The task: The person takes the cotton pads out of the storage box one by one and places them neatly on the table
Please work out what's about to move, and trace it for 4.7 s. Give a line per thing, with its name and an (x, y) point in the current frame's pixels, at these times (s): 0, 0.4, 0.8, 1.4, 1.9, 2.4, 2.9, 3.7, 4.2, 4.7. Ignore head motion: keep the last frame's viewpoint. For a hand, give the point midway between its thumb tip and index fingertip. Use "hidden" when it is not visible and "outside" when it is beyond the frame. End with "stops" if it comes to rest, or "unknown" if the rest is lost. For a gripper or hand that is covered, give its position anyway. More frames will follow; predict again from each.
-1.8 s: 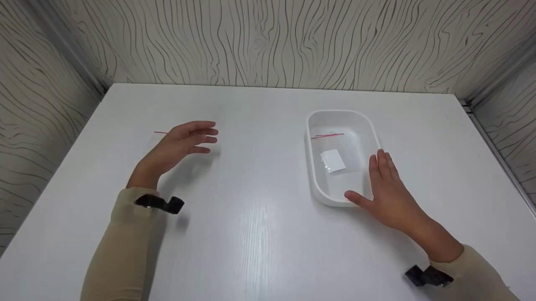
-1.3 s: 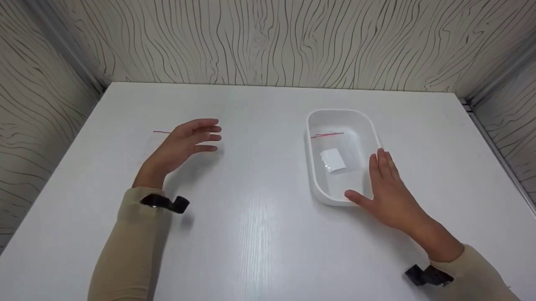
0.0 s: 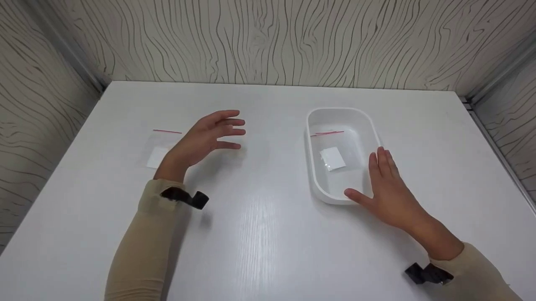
left hand: (244, 128) (250, 126) (259, 125) (274, 126) (286, 126) (301, 128) (316, 130) (337, 134) (348, 136) (345, 138)

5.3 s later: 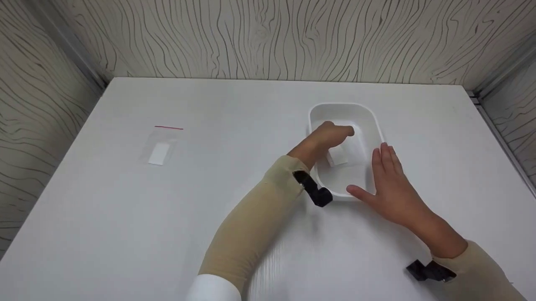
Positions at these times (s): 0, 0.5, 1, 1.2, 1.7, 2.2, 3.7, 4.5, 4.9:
cotton pad in a clear zip bag: (337, 153) (338, 152) (340, 155) (344, 156) (350, 156) (356, 157) (362, 157) stops
left hand: (350, 139) (350, 140) (351, 142) (355, 144) (353, 142) (360, 148) (366, 152) stops

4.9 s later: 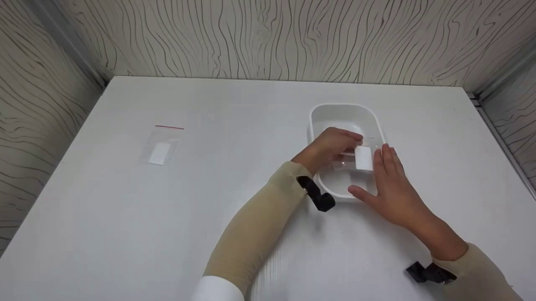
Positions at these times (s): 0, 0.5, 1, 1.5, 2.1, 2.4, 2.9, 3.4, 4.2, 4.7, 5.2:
cotton pad in a clear zip bag: (363, 156) (363, 154) (361, 151) (358, 147) (356, 147) (351, 146) (338, 146) (324, 147) (309, 147) (301, 147) (289, 147)
left hand: (367, 150) (368, 148) (367, 143) (363, 140) (361, 139) (357, 138) (344, 139) (331, 139) (315, 140) (307, 140) (296, 140)

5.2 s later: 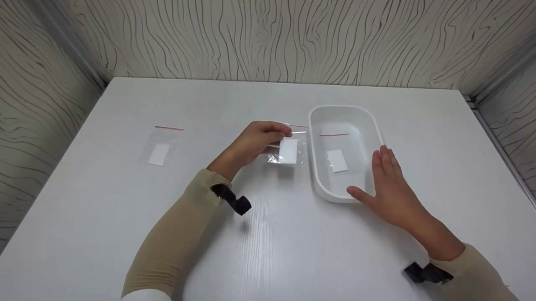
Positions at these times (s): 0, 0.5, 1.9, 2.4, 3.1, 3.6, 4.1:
cotton pad in a clear zip bag: (288, 148) (276, 147) (231, 145) (219, 148) (200, 149) (196, 154) (195, 157)
left hand: (295, 142) (282, 141) (237, 140) (226, 141) (207, 141) (206, 145) (205, 149)

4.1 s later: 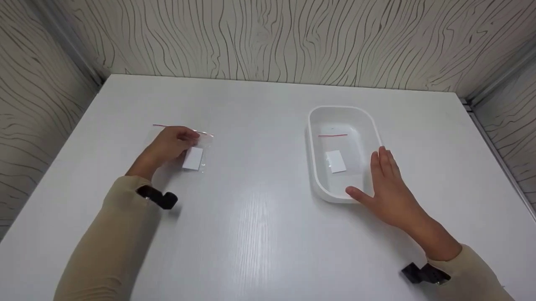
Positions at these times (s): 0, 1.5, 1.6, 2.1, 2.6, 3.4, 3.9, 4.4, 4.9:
left hand: (204, 148) (204, 150) (203, 150) (202, 150) (201, 150) (198, 138) (198, 134) (202, 131) (207, 129)

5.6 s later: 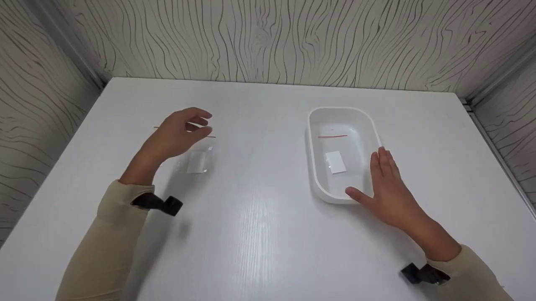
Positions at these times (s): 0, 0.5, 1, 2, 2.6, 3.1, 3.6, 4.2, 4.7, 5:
left hand: (218, 131) (225, 131) (233, 131) (257, 131) (269, 131) (284, 131) (294, 130) (301, 127) (312, 128) (319, 130)

